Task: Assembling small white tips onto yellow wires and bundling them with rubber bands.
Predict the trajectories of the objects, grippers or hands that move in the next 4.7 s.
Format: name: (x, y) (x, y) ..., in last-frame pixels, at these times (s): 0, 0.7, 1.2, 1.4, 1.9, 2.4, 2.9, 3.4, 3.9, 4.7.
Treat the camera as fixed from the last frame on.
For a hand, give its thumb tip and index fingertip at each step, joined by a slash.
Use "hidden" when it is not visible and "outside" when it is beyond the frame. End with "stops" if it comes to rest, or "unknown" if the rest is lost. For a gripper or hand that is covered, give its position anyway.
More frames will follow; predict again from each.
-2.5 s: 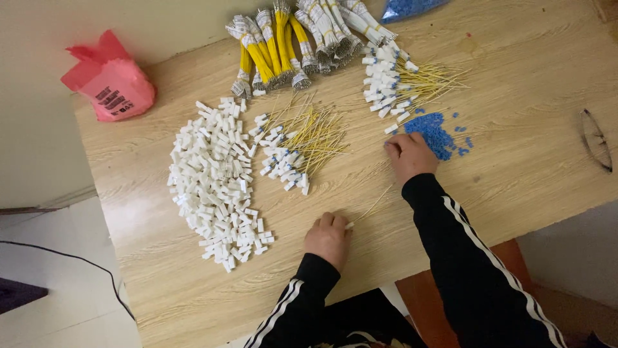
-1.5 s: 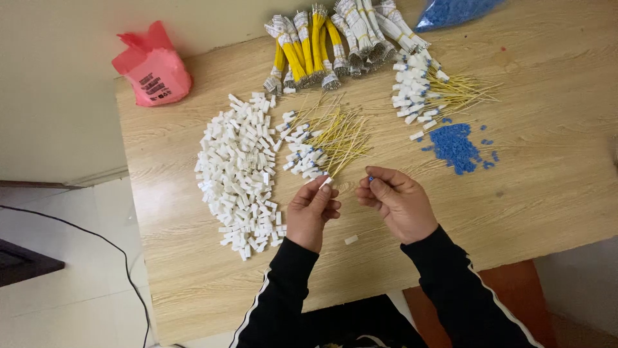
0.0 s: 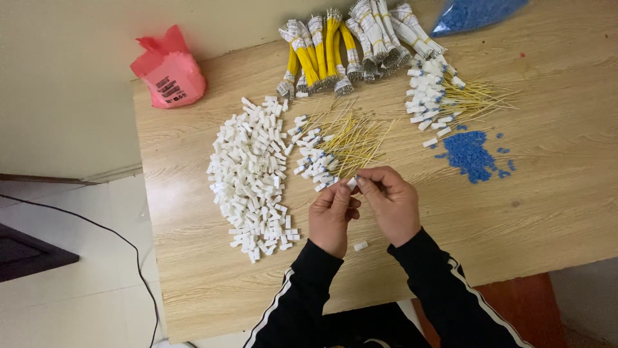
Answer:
yellow wire with white tip: (356, 175) (343, 171) hidden hidden hidden hidden hidden hidden hidden hidden
yellow wire with white tip: (364, 245) (364, 245) (366, 243) (367, 243) (344, 190) (348, 179) (352, 178) (362, 184) (362, 186) (343, 181)
left hand: (345, 187)/(351, 182) (337, 176)/(340, 173) (368, 236)/(359, 223) (364, 260)/(359, 241) (338, 207)/(338, 200) (334, 188)/(341, 182) (340, 190)/(344, 181) (351, 195)/(353, 186) (356, 196)/(356, 185) (339, 185)/(340, 179)
right hand: (360, 179)/(359, 173) (351, 188)/(346, 169) (429, 157)/(439, 149) (427, 146)/(432, 146) (419, 161)/(422, 166) (370, 192)/(366, 187) (377, 184)/(368, 181) (364, 192)/(363, 183) (366, 188)/(364, 181) (379, 193)/(384, 177)

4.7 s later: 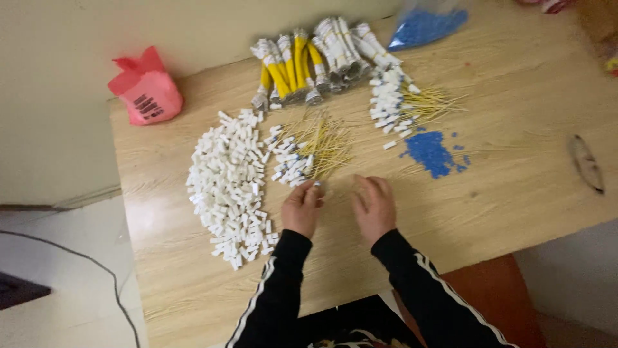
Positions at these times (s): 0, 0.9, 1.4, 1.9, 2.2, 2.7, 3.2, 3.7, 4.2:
pile of small blue plastic pieces: (431, 153) (431, 153) (431, 153) (431, 153) (431, 153) (431, 153) (431, 153) (428, 147) (416, 148)
left hand: (316, 187)/(316, 182) (402, 142)/(401, 139) (401, 140)/(400, 123) (393, 133)/(393, 126) (391, 133)/(391, 127) (398, 149)/(398, 131) (386, 136)/(386, 131) (398, 135)/(392, 128) (391, 120)/(384, 94)
right hand: (353, 192)/(356, 177) (424, 156)/(420, 145) (425, 140)/(416, 126) (409, 132)/(409, 125) (423, 134)/(430, 128) (425, 132)/(425, 126) (446, 145)/(446, 140) (420, 164)/(428, 144) (396, 166)/(401, 139)

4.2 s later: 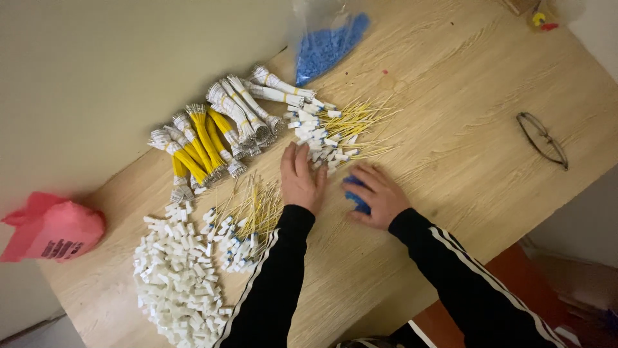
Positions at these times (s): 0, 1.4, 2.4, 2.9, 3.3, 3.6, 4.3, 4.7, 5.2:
bunch of white-tipped yellow wires: (334, 128) (339, 138) (452, 54) stops
bunch of white-tipped yellow wires: (245, 224) (245, 224) (245, 224) (246, 237) (259, 215) (266, 201) (372, 133) stops
pile of small blue plastic pieces: (358, 194) (367, 214) stops
left hand: (324, 166)/(306, 145) (316, 160)/(298, 137) (312, 292)/(306, 285) (281, 260)/(275, 265) (285, 267)/(269, 249) (322, 268)/(278, 240) (325, 279)/(282, 240) stops
right hand: (345, 216)/(342, 183) (348, 156)/(338, 130) (285, 206)/(257, 166) (257, 258)/(230, 213) (276, 215)/(275, 206) (287, 193)/(287, 189) (393, 140)/(395, 127) (385, 154)/(393, 129) (394, 151)/(394, 135)

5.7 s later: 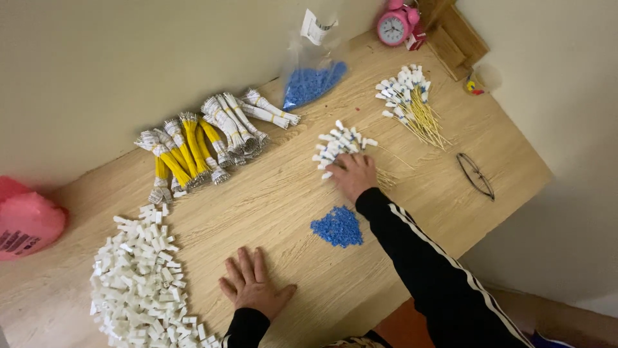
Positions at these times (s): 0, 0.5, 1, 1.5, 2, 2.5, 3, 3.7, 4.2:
bunch of white-tipped yellow wires: (350, 155) (372, 135) stops
yellow wire with white tip: (376, 145) hidden hidden hidden (406, 133) (349, 207) (278, 299) (283, 297) (265, 287)
left hand: (296, 290)/(256, 250) (296, 289)/(256, 250) (295, 288)/(254, 249) (295, 288)/(255, 248) (295, 287)/(254, 248) (289, 273)/(288, 259) (260, 301)/(270, 293) (283, 311)/(279, 297) (266, 302)/(261, 283)
right hand: (334, 177)/(328, 167) (355, 153)/(350, 143) (403, 145)/(400, 139) (414, 146)/(410, 149) (408, 134)/(412, 140) (296, 275)/(292, 276) (376, 226)/(378, 219) (355, 235)/(361, 233) (294, 277)/(297, 266)

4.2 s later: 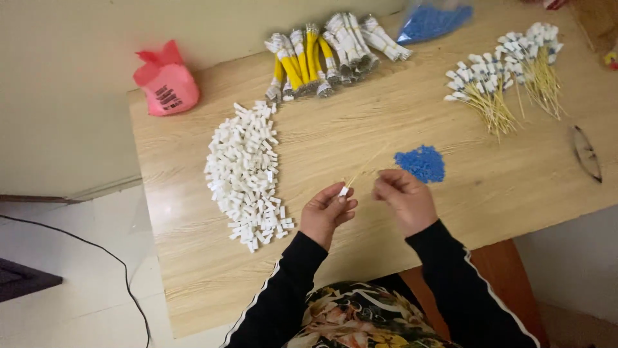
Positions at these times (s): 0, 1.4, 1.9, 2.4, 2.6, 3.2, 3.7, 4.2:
bunch of white-tipped yellow wires: (484, 90) (484, 90) (484, 90) (484, 90) (484, 90) (478, 84) (460, 82) (460, 82)
yellow wire with white tip: (351, 185) (365, 165) (364, 164) (360, 166) (362, 155) hidden hidden hidden
left hand: (345, 200)/(342, 185) (367, 179)/(360, 163) (361, 177)/(358, 164) (358, 171)/(355, 160) (350, 164)/(348, 151) (354, 208)/(336, 168) (351, 210)/(331, 169) (349, 211)/(330, 170)
right hand: (376, 185)/(382, 176) (365, 164)/(369, 158) (377, 157)/(364, 157) (374, 158)/(370, 140) (381, 151)/(382, 148) (455, 111)/(494, 89) (464, 104)/(467, 85) (460, 111)/(481, 94)

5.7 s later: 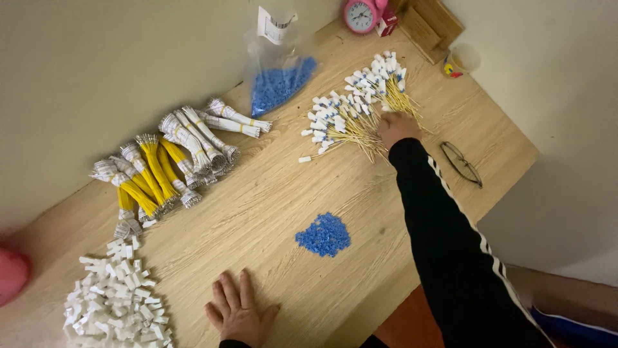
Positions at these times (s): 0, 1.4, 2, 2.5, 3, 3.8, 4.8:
right hand: (386, 122)/(382, 117) (387, 130)/(388, 129) (396, 125)/(399, 111) (340, 155)/(338, 139) (393, 110)/(383, 111) (393, 119)/(386, 104) (387, 121)/(386, 100)

